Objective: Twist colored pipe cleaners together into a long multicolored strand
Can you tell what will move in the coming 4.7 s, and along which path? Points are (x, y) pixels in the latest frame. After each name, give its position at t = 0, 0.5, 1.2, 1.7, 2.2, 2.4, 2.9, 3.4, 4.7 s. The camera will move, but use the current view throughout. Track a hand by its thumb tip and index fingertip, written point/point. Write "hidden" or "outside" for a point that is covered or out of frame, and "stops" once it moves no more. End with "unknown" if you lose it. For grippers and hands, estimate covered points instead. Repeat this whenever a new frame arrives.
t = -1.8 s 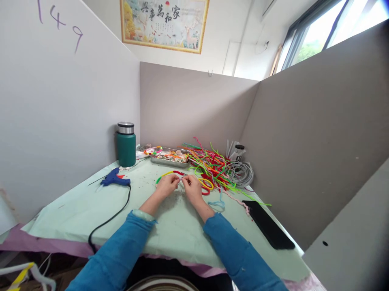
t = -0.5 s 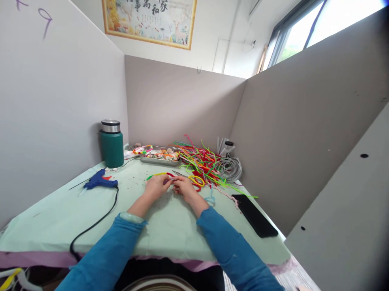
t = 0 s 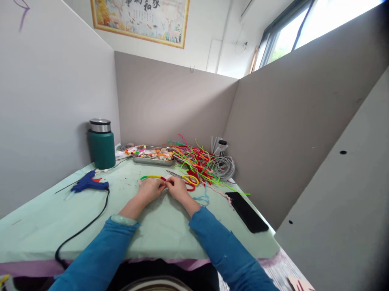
left hand: (165, 186)/(164, 187) (164, 182)/(165, 184) (163, 176)/(165, 179) (164, 176)/(164, 180) (163, 183)/(163, 177) (164, 181)/(163, 178) (164, 182)/(162, 184) (165, 182)/(166, 181) (164, 187)/(164, 186)
right hand: (168, 183)/(165, 184) (165, 181)/(164, 181) (174, 176)/(169, 174) (170, 180)/(165, 178) (170, 180)/(166, 178) (169, 180)/(167, 179) (174, 172)/(172, 172) (233, 187)/(231, 186) (179, 187)/(180, 188)

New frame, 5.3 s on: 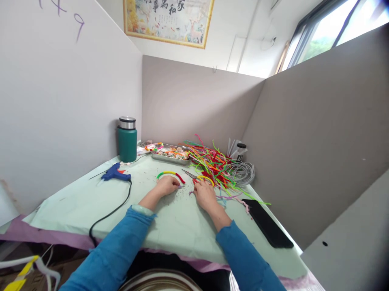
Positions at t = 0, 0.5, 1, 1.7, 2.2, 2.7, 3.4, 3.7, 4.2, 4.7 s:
light purple pipe cleaner: (222, 198) (219, 202) (192, 191) (195, 182) (193, 173) (173, 166) stops
pale pink pipe cleaner: (241, 202) (241, 202) (241, 202) (241, 202) (241, 202) (224, 191) (213, 190) (201, 188) (195, 180) (196, 181)
right hand: (195, 191)/(195, 190) (187, 187)/(187, 185) (196, 186)/(193, 186) (207, 186)/(206, 188) (208, 179)/(208, 183) (230, 195)/(229, 195) (204, 185)/(204, 184) (194, 187)/(193, 185) (202, 181)/(200, 183) (201, 184)/(197, 180)

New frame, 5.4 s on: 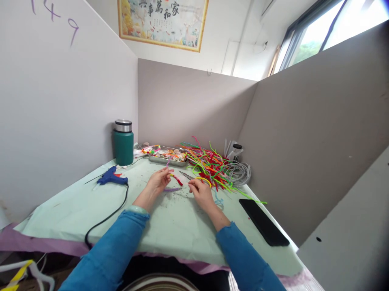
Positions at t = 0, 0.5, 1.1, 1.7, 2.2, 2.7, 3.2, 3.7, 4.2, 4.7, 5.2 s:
pale pink pipe cleaner: (189, 188) (184, 186) (177, 190) (180, 183) (181, 184) (181, 184) (183, 183) (183, 185) (187, 181) stops
left hand: (170, 169)/(170, 169) (177, 174)/(179, 175) (170, 167)/(174, 171) (176, 175)/(178, 174) (176, 176)/(176, 175) (178, 176)/(177, 177) (182, 180)/(181, 180) (183, 183)/(180, 184) (186, 182)/(186, 181) (185, 181)/(183, 186) (183, 179)/(181, 183)
right hand: (191, 185)/(188, 185) (188, 187)/(186, 188) (179, 191)/(178, 196) (183, 189)/(184, 191) (184, 188)/(184, 190) (184, 190)/(185, 191) (185, 184)/(183, 184) (184, 186)/(183, 189) (188, 181)/(190, 184) (187, 181)/(185, 181) (186, 184)/(185, 187)

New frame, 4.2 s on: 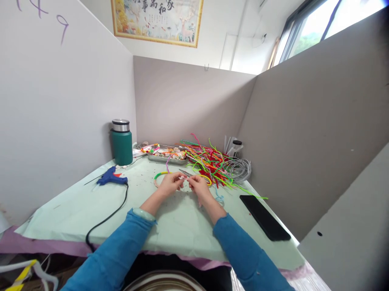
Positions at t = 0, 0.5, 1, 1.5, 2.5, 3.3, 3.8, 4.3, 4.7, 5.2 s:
pale pink pipe cleaner: (187, 179) (184, 179) (184, 180) (194, 182) (196, 178) (195, 177) (197, 177) (191, 178) (190, 180) (189, 181)
left hand: (186, 180)/(186, 179) (185, 179)/(183, 184) (183, 177)/(181, 181) (184, 184)/(184, 188) (186, 179)/(184, 184) (183, 181)/(183, 187) (184, 181)/(184, 187) (184, 182)/(185, 183) (185, 182)/(185, 186) (183, 185)/(182, 189)
right hand: (188, 179)/(190, 182) (187, 179)/(185, 179) (186, 181)/(185, 185) (192, 176)/(188, 181) (189, 180)/(191, 183) (197, 173)/(196, 176) (200, 171)/(201, 178) (191, 175)/(190, 180) (193, 174)/(194, 181) (195, 174)/(196, 179)

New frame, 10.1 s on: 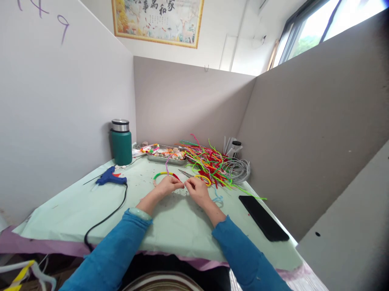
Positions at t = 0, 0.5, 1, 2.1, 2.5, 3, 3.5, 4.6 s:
pale pink pipe cleaner: (185, 184) (189, 183) (185, 180) (187, 184) (187, 178) (185, 182) (188, 179) (192, 176)
right hand: (187, 183)/(186, 187) (193, 181)/(192, 185) (188, 181)/(185, 177) (189, 179)/(189, 187) (193, 174)/(192, 183) (187, 179)/(186, 182) (188, 179)/(189, 183) (190, 178)/(191, 181)

